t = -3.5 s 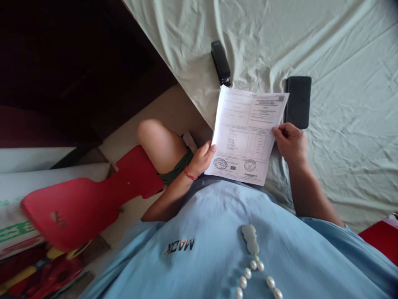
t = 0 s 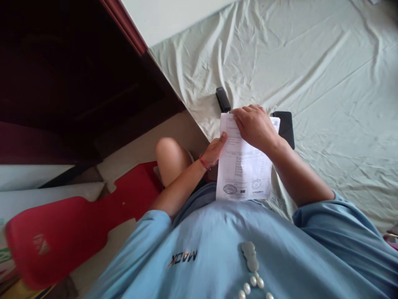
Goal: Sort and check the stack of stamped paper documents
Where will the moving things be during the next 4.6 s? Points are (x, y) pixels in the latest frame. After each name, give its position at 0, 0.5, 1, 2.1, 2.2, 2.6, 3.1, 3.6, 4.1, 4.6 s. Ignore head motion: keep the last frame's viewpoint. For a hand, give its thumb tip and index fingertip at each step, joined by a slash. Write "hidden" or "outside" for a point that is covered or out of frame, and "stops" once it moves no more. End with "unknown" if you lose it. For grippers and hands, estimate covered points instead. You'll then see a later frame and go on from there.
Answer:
stack of stamped paper documents: (246, 158) (244, 159) (243, 160) (242, 160) (241, 160) (241, 160) (240, 159) (235, 155) (231, 158) (231, 155)
left hand: (226, 129)/(236, 137) (224, 123)/(227, 135) (223, 121)/(228, 136) (219, 118)/(224, 133) (219, 118)/(224, 133) (219, 119)/(224, 133) (219, 116)/(221, 131) (219, 148)/(221, 155) (216, 165)/(220, 173) (215, 165)/(221, 170)
right hand: (235, 117)/(231, 121) (233, 118)/(229, 122) (231, 121)/(219, 112) (229, 119)/(217, 114) (229, 120)/(218, 115) (227, 120)/(216, 118) (228, 117)/(221, 119) (234, 114)/(237, 121) (229, 142)/(220, 133) (267, 159)/(265, 152)

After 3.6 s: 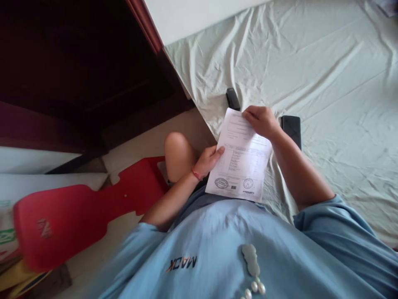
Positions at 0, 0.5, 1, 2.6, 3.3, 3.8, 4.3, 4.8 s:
stack of stamped paper documents: (241, 155) (236, 158) (236, 155) (252, 159) (253, 156) (253, 156) (256, 153) (262, 146)
left hand: (226, 147)/(227, 154) (222, 163)/(224, 172) (220, 164)/(225, 170) (227, 123)/(227, 121) (232, 124)/(230, 127) (229, 126)/(226, 126) (229, 127)/(226, 124) (234, 121)/(230, 119)
right hand: (244, 114)/(245, 121) (236, 141)/(227, 132) (272, 162)/(271, 155) unknown

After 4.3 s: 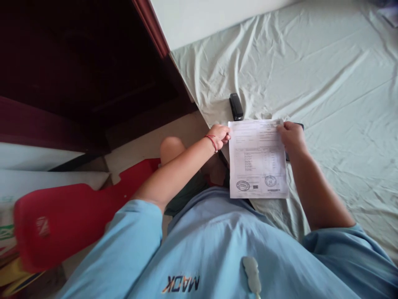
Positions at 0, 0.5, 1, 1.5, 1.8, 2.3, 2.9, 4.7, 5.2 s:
stack of stamped paper documents: (257, 159) (264, 152) (263, 154) (262, 156) (261, 157) (261, 157) (239, 159) (247, 147) (248, 149)
right hand: (276, 124)/(278, 130) (283, 122)/(281, 121) (250, 93)/(247, 86) (220, 98)/(219, 90) (222, 99)/(219, 93) (221, 93)/(221, 88) (264, 146)/(270, 133) (268, 147)/(274, 156) (268, 147)/(273, 157)

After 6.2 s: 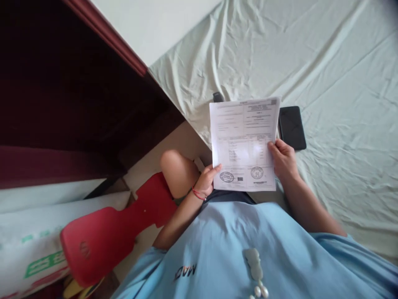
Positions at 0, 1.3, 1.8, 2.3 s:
stack of stamped paper documents: (244, 145) (249, 153) (242, 163) hidden
left hand: (223, 165)/(227, 164) (231, 173)/(235, 177) (221, 191)/(225, 201) unknown
right hand: (266, 143)/(267, 148) (274, 143)/(276, 147) (223, 231)/(226, 238) (268, 127)/(268, 128)

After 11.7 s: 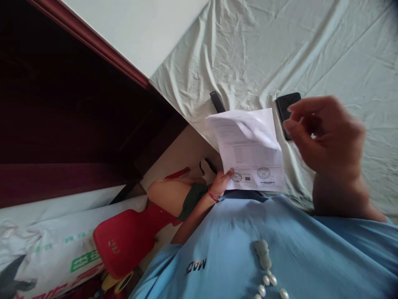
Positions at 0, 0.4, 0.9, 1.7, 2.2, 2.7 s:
stack of stamped paper documents: hidden (249, 152) (254, 160) (252, 161) (256, 162) (257, 162)
right hand: (284, 128)/(285, 121) (253, 149)/(250, 148) (236, 140)/(228, 139) (232, 142)/(224, 137) (233, 140)/(225, 132) (239, 121)/(238, 127)

